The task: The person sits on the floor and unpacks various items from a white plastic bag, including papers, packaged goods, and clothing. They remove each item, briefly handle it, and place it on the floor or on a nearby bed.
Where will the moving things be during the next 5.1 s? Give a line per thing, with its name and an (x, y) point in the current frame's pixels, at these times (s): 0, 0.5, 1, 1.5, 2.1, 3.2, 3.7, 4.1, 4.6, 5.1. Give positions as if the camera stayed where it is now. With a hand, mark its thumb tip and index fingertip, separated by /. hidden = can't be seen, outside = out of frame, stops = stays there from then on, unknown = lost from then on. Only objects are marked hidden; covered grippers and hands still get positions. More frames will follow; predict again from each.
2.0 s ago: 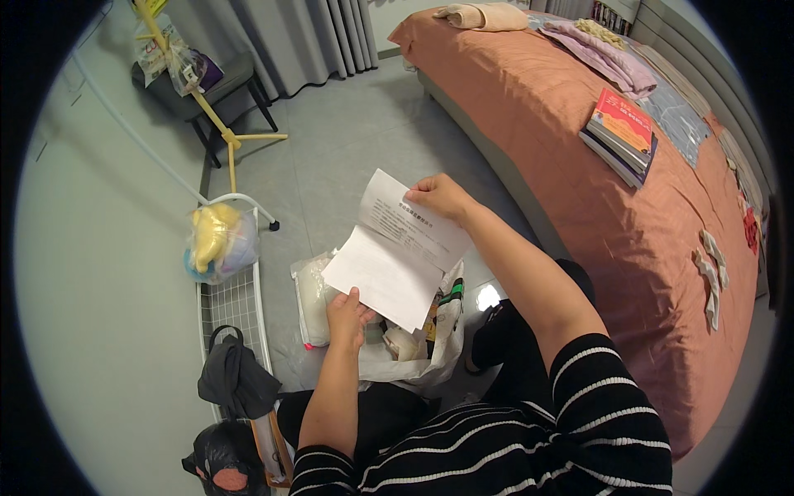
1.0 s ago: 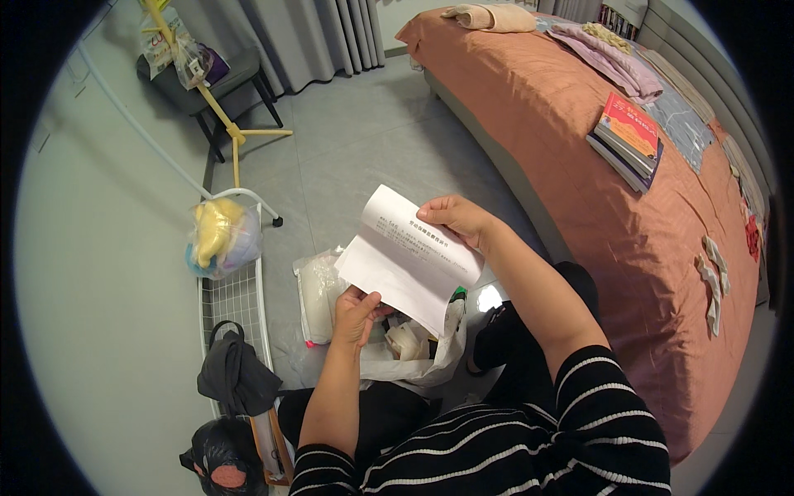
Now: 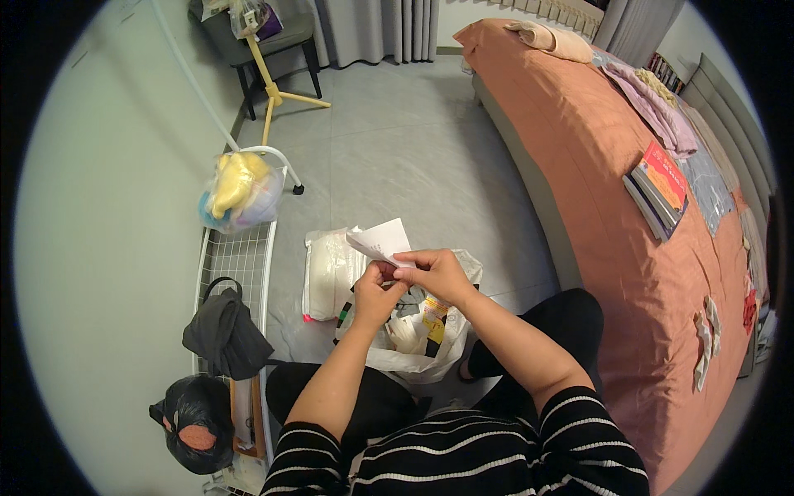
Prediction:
printed white paper sheets: (378, 248) (399, 260) (426, 254) (426, 267) (439, 272) (451, 273) (455, 261) stops
white woven tote bag with black and green straps: (416, 332) (416, 332) (416, 332) (416, 332) (416, 332) (441, 293) (437, 295) (436, 304) stops
small white and orange box: hidden hidden hidden hidden (412, 325) (412, 325) (413, 309) (421, 258) stops
left hand: (408, 279)/(396, 271) (414, 285)/(402, 275) (394, 273)/(392, 271) (434, 294)/(424, 276) (376, 276)/(369, 270) (393, 296)/(399, 274) (396, 300)/(398, 279) (399, 278)/(391, 253) (400, 272)/(402, 268) (396, 269)/(398, 262)
right hand: (398, 274)/(395, 259) (414, 263)/(407, 263) (458, 233)/(453, 235) (441, 263)/(442, 253) (452, 277)/(450, 277) (471, 278)/(474, 271) (413, 330)/(427, 302) (425, 261)/(436, 257) (428, 293)/(452, 235) (444, 280)/(453, 254)

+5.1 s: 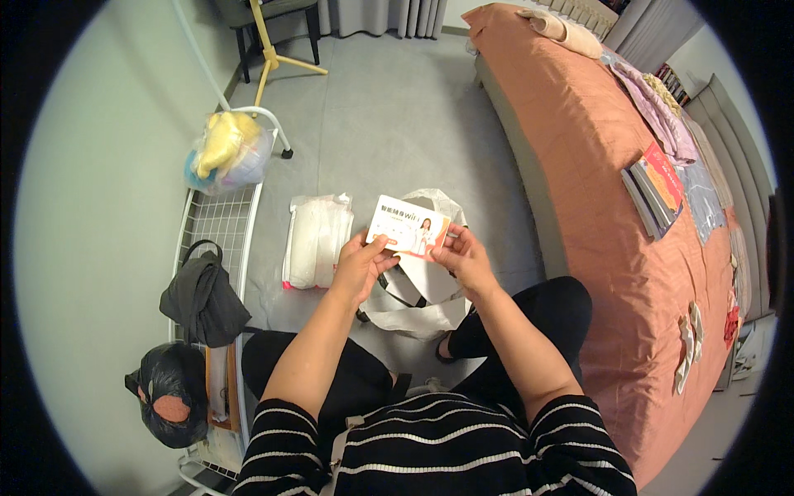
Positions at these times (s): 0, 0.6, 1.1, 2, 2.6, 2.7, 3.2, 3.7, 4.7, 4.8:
white woven tote bag with black and green straps: (416, 279) (420, 267) (432, 261) (432, 259) (429, 256) (430, 254) (428, 252) (428, 253) (424, 245) (424, 244)
small white and orange box: (408, 228) (414, 247) (407, 252) (407, 252) (407, 252) (407, 252) (407, 252) (397, 236) stops
gray cloth: (394, 223) (394, 223) (394, 223) (394, 223) (406, 229) (413, 223) (404, 269) (407, 280) stops
left hand: (383, 236)/(386, 229) (383, 271)/(379, 258) (368, 281)/(373, 256) (375, 280)/(379, 253) (370, 275)/(371, 246) (369, 271)/(370, 243) stops
right hand: (432, 252)/(442, 226) (434, 284)/(432, 278) (454, 282)/(455, 270) (456, 274)/(460, 270) (415, 255)/(415, 248) (426, 238)/(428, 235) (432, 304)/(431, 303) (412, 263)/(407, 251) (421, 255)/(414, 246) (423, 261)/(418, 255)

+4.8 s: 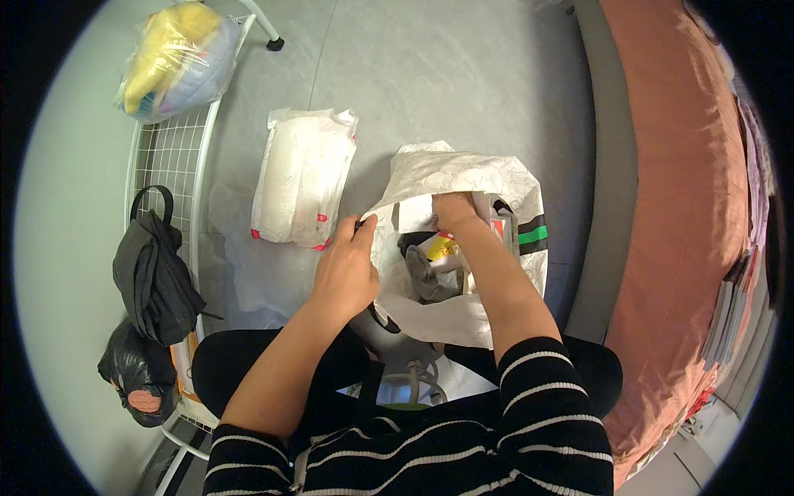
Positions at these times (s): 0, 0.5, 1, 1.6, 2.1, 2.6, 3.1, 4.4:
white woven tote bag with black and green straps: (457, 243) (456, 247) (447, 299) stops
larger black mailer with blue-edged label: hidden (448, 241) (462, 228) (325, 214) (160, 181) (209, 173) (347, 221) (438, 334)
small black mailer with white label: hidden hidden hidden (366, 272) (325, 197) (292, 222) (261, 216) (261, 216)
white paper slip with barcode: hidden hidden (594, 269) (444, 231) (389, 177) (306, 181) hidden (274, 482)
left hand: (363, 264)/(369, 219) (366, 258)/(373, 213) (399, 247)/(395, 211) (297, 247)/(293, 225) (155, 226)/(156, 214) (213, 211)/(228, 204) (272, 228)/(290, 196) (359, 285)/(371, 259)
right hand: (443, 221)/(438, 208) (470, 241)/(462, 230) (524, 241)/(529, 217) (386, 233)/(394, 202) (351, 193)/(362, 184) (336, 181)/(372, 176) (420, 241)/(409, 239) (523, 362)/(522, 380)

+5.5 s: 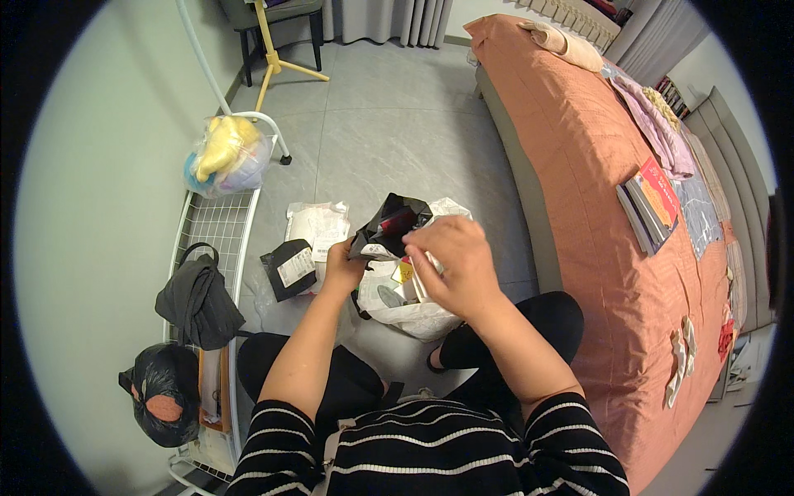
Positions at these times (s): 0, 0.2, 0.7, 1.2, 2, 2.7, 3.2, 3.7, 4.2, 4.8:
larger black mailer with blue-edged label: (391, 229) (402, 250) (401, 263) (413, 260) (388, 308) (397, 298) (393, 280) (397, 285) (367, 274) (398, 280)
red coupon card: (397, 222) (404, 221) (423, 218) (445, 216) (429, 233) (417, 247) (456, 218) (439, 253) (530, 283) (444, 256)
flat white sachet: hidden hidden hidden (449, 197) (402, 264) (404, 229) (389, 218) (399, 229) (474, 235) (407, 248)
left hand: (367, 258)/(372, 238) (376, 256)/(384, 233) (366, 259)/(378, 235) (364, 264)/(379, 247) (365, 230)/(385, 247) (388, 249)/(393, 254) (369, 234)/(371, 251) (379, 242)/(388, 248) (318, 221)/(353, 244) (369, 239)/(386, 256)
right hand: (417, 255)/(415, 246) (426, 244)/(427, 235) (434, 253)/(433, 248) (458, 218)/(450, 218) (434, 264)/(424, 252) (427, 242)/(420, 245) (476, 211)/(462, 209) (432, 223)/(423, 232) (491, 256)/(493, 244) (442, 260)/(435, 243)

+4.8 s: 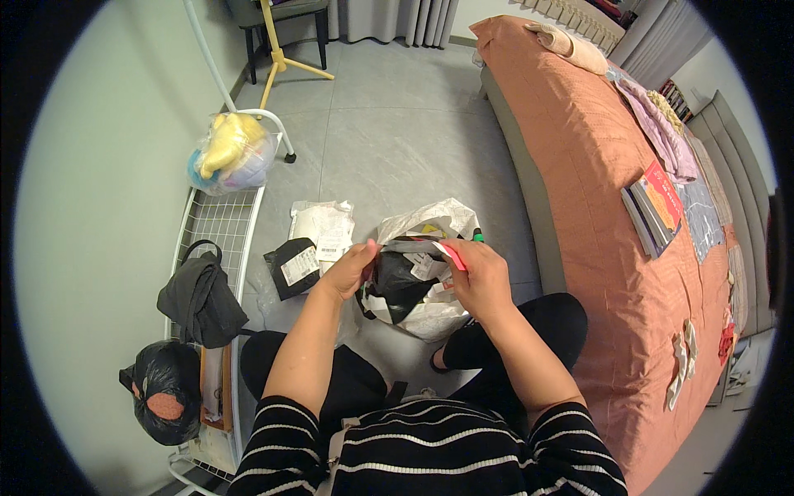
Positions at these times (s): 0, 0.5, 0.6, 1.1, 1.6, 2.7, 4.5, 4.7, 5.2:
white woven tote bag with black and green straps: (424, 273) (424, 273) (424, 273) (424, 273) (424, 273) (424, 273) (432, 238) stops
larger black mailer with blue-edged label: (404, 280) (406, 272) (407, 262) (393, 248) (420, 232) (430, 260) (455, 240) (462, 238) (447, 239)
red coupon card: (453, 257) (448, 261) (430, 276) (403, 277) hidden (438, 267) hidden hidden hidden
left hand: (377, 239)/(393, 256) (389, 247)/(398, 251) (391, 247)/(399, 250) (404, 261)/(409, 258) (425, 269)/(387, 234) (409, 265)/(421, 265) (397, 251)/(388, 231) (403, 246)/(393, 229) (400, 256)/(390, 233)
right hand: (450, 261)/(444, 244) (449, 267)/(440, 255) (445, 276)/(433, 265) (415, 278)/(414, 268) (431, 265)/(437, 259) (446, 270)/(449, 267) (431, 272)/(435, 275) (450, 267)/(452, 264) (407, 282)/(402, 270)

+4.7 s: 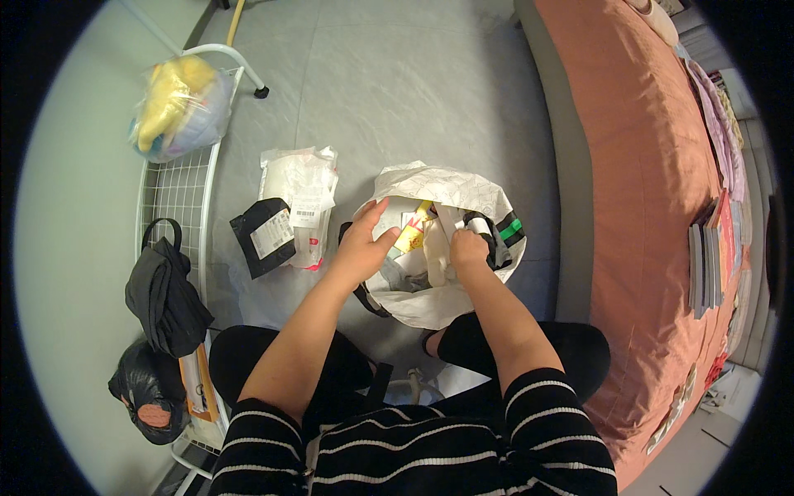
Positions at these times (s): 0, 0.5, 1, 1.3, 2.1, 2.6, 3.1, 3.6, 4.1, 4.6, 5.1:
white woven tote bag with black and green straps: (437, 244) (431, 234) (437, 245) (435, 265) (435, 265) (435, 265) (436, 230) (439, 236) (446, 264) stops
larger black mailer with blue-edged label: (480, 238) (460, 243) (460, 243) (460, 243) (460, 243) (460, 243) (460, 243) (460, 243) hidden hidden hidden
yellow and red printed packet: (413, 231) (422, 239) (432, 248) (438, 254) (375, 200) (326, 194) stops
silvery white flat pouch: hidden hidden (413, 252) (436, 190) (245, 207) (293, 235) (309, 231) stops
small red and green packets: hidden hidden hidden hidden hidden hidden hidden (405, 226) (422, 238) (427, 283) (416, 284)
left hand: (396, 232)/(384, 202) (391, 243)/(380, 208) (377, 214)/(381, 205) (340, 206)/(394, 212) (218, 222)/(229, 217) (269, 225)/(255, 225) (357, 241)/(347, 221) (351, 228)/(344, 217) (393, 252)/(392, 246) (399, 302)/(404, 271) (388, 285)/(388, 264)
right hand: (456, 240)/(459, 235) (401, 248)/(396, 231) (446, 260)/(448, 254) (478, 256)/(488, 252) (411, 197)/(404, 204) (345, 244)/(359, 220) (382, 222)/(383, 205) (408, 228)/(417, 222) (456, 245)/(442, 239) (440, 291)/(434, 270) (427, 287)/(421, 269)

